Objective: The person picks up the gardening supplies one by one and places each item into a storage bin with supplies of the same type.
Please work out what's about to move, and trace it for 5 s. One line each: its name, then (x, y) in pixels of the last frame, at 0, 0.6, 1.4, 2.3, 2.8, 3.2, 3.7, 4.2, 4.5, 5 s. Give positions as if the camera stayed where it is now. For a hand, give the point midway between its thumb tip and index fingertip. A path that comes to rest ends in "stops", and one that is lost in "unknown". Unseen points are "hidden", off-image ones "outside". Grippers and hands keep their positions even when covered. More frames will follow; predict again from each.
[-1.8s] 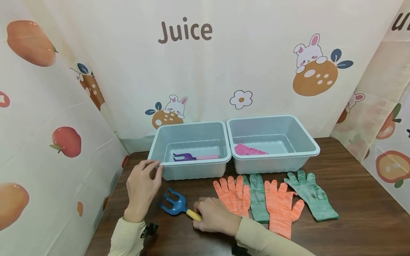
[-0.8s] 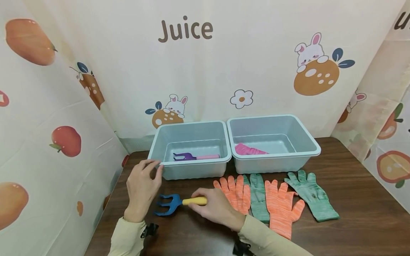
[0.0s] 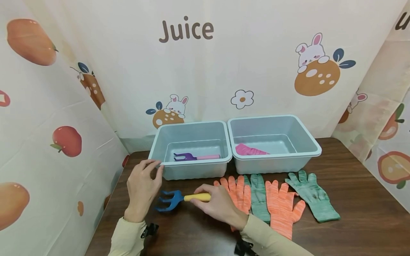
blue hand rake with yellow handle: (184, 198) (186, 196) (187, 191) (189, 190) (192, 188) (193, 185) (196, 180) (199, 173) (200, 169) (201, 165)
right hand: (192, 199) (194, 197) (197, 193) (199, 191) (202, 189) (204, 187) (207, 182) (211, 175) (212, 172) (214, 167)

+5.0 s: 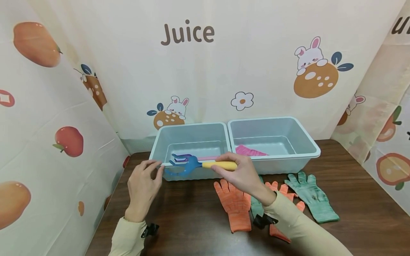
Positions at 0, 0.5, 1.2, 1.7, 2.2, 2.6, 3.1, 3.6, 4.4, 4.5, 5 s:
blue hand rake with yellow handle: (201, 165) (200, 159) (199, 152) (198, 147) (196, 144) (195, 140) (196, 136) (196, 133) (192, 132) stops
right hand: (214, 167) (213, 162) (211, 155) (210, 150) (208, 145) (207, 141) (207, 136) (206, 133) (201, 131) (201, 131) (199, 133)

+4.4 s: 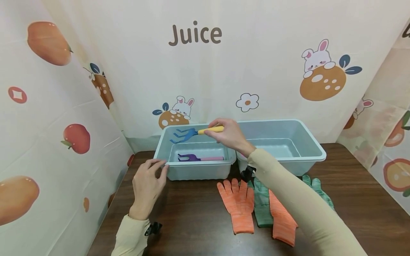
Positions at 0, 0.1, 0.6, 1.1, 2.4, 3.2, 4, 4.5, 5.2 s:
blue hand rake with yellow handle: (197, 132) (197, 133) (196, 134) (197, 138) (200, 158) stops
right hand: (206, 131) (206, 131) (204, 134) (203, 137) (204, 138) (207, 134) (211, 135) (218, 139) (222, 149)

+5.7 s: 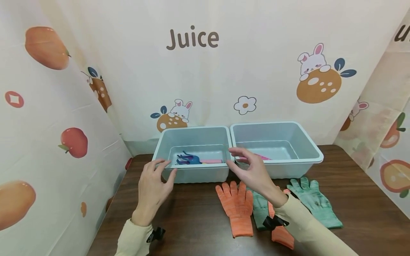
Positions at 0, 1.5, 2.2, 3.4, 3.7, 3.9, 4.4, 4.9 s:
left hand: (173, 168) (198, 170) (213, 170) (233, 170) (237, 170) (241, 171) (249, 171) (253, 170)
right hand: (228, 158) (252, 172) (265, 179) (291, 184) (296, 186) (297, 186) (302, 188) (305, 189)

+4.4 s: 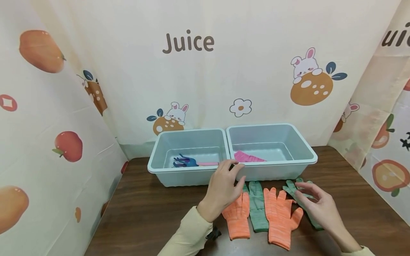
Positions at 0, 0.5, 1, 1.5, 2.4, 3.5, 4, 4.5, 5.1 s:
left hand: (246, 173) (249, 171) (252, 169) (253, 167) (252, 168) (253, 168) (252, 169) (253, 169) (250, 165)
right hand: (297, 188) (301, 189) (306, 189) (309, 190) (311, 191) (308, 201) (309, 201) (312, 200) (313, 197)

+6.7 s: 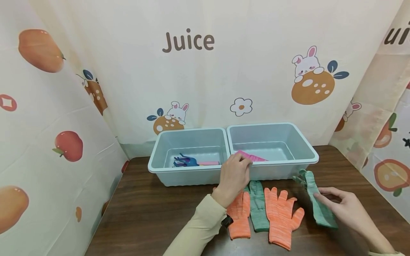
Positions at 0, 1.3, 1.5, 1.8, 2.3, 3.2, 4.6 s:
green gardening glove: (316, 198) (322, 191) (323, 189) (323, 186) (324, 180) (321, 170) (305, 146)
right hand: (317, 194) (324, 187) (324, 187) (325, 183) (326, 177) (324, 167) (308, 145)

